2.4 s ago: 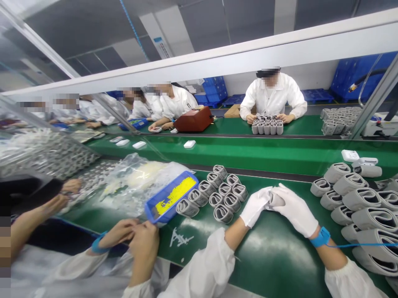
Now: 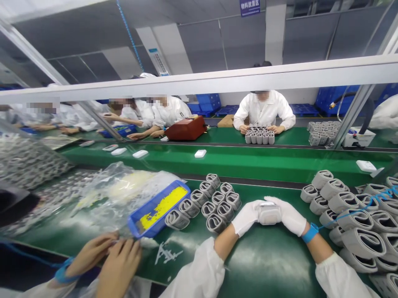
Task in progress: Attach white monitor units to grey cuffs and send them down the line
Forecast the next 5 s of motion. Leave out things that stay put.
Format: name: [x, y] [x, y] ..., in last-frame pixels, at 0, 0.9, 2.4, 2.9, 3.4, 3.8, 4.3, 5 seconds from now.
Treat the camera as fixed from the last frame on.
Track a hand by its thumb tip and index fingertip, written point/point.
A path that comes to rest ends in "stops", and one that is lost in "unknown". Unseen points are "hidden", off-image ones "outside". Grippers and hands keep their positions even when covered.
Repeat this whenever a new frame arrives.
grey rolled cuff: [269, 216] [265, 204] [293, 171] stops
white monitor unit: [268, 205] [270, 218] [294, 164] stops
grey rolled cuff: [226, 189] [226, 189] [226, 189] [229, 192] [260, 204] [283, 218] hidden hidden
grey rolled cuff: [233, 200] [233, 200] [233, 200] [234, 203] [263, 221] [294, 231] [293, 238] [290, 221]
grey rolled cuff: [216, 223] [216, 223] [216, 223] [228, 210] [253, 227] [270, 243] [275, 242] [271, 230]
left hand: [128, 239]/[122, 242] [262, 203]/[264, 196] [153, 255]/[169, 241] [163, 231]/[165, 232] [180, 242]/[181, 241] [278, 259]/[290, 247] [281, 263]/[289, 248] [278, 243]/[280, 231]
right hand: [269, 207]/[264, 199] [267, 204]/[263, 208] [231, 197]/[226, 181] unknown

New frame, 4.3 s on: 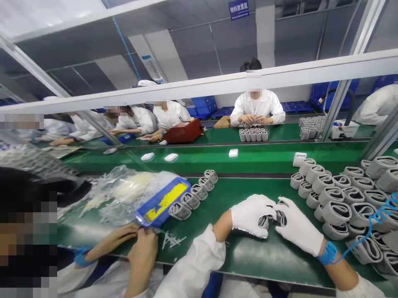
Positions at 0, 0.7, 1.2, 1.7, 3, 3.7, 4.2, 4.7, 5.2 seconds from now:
grey rolled cuff: [281, 219] [280, 206] [281, 183] [285, 186] stops
grey rolled cuff: hidden hidden hidden [234, 189] [246, 203] [240, 195] [216, 189] [225, 188] [225, 185]
grey rolled cuff: hidden hidden hidden [227, 197] [239, 206] [239, 206] [239, 206] [239, 206] [246, 206]
grey rolled cuff: hidden hidden [246, 191] [245, 186] [261, 201] [265, 193] hidden hidden hidden
grey rolled cuff: [264, 222] [262, 213] [243, 198] [245, 199] [259, 212] [261, 202] [261, 199] [260, 199] [257, 201]
left hand: [269, 237]/[276, 225] [267, 223]/[269, 212] [247, 202]/[249, 187] [241, 209]/[238, 176] [251, 208]/[251, 195] [243, 194]/[242, 193] [217, 185]/[213, 179] [222, 186]/[223, 179] [255, 217]/[249, 192]
right hand: [286, 236]/[280, 213] [275, 206]/[273, 205] [276, 183]/[279, 176] [281, 182]/[286, 172] [255, 207]/[255, 205] [260, 193]/[261, 193] [256, 196]/[258, 192] [255, 198]/[257, 192] [254, 201]/[256, 191]

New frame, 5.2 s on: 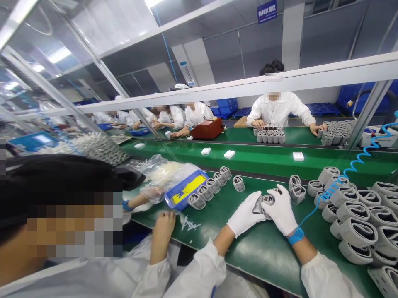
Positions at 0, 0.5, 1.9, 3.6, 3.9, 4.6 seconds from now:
white monitor unit: [229, 154] [229, 154] [229, 154] hidden hidden [258, 181]
grey rolled cuff: [257, 206] [254, 211] [218, 194] stops
grey rolled cuff: hidden hidden [297, 212] [268, 189] [267, 193] [267, 193]
grey rolled cuff: [268, 203] [265, 211] [313, 236] [305, 210] stops
left hand: [264, 219]/[261, 192] [265, 217]/[261, 213] [302, 219]/[304, 217] unknown
right hand: [265, 203]/[268, 193] [262, 215]/[263, 207] [305, 235]/[303, 221] [263, 190]/[268, 182] [261, 190]/[267, 183] [271, 189]/[267, 183]

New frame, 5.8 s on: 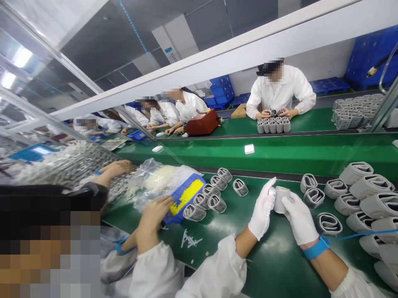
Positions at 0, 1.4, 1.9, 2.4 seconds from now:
white monitor unit: hidden [274, 208] [278, 197] [278, 197]
grey rolled cuff: [282, 200] [277, 201] [274, 204] [277, 206]
right hand: [282, 196]/[281, 189] [282, 204]/[277, 189] [282, 199]/[278, 189] [279, 195]/[276, 189]

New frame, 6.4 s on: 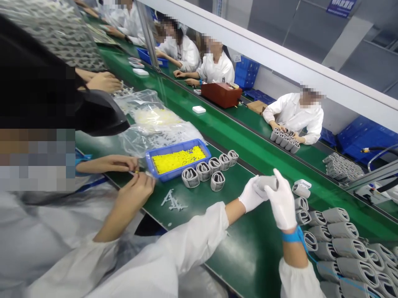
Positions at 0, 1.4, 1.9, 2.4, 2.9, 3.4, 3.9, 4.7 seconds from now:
white monitor unit: [259, 189] hidden [269, 201] [269, 202] [269, 203] [269, 206] [265, 207] [270, 200]
grey rolled cuff: [268, 184] [279, 204] [274, 207] [277, 207] [277, 208] [274, 210] [274, 206] [270, 210]
right hand: [265, 186]/[272, 170] [286, 205]/[289, 196] unknown

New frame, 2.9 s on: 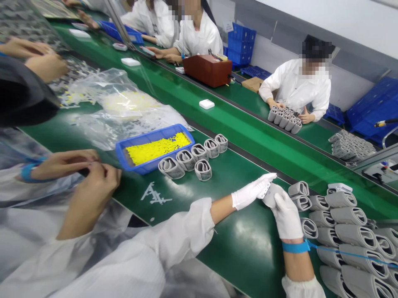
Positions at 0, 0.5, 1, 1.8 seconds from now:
grey rolled cuff: [273, 195] [271, 197] [270, 193] [265, 199]
left hand: [267, 180]/[273, 176] [270, 184]/[272, 173] [270, 190]/[269, 193] [266, 196]/[270, 189]
right hand: [275, 193]/[274, 184] [270, 193]/[275, 183] [268, 199]/[268, 184] [278, 195]/[273, 185]

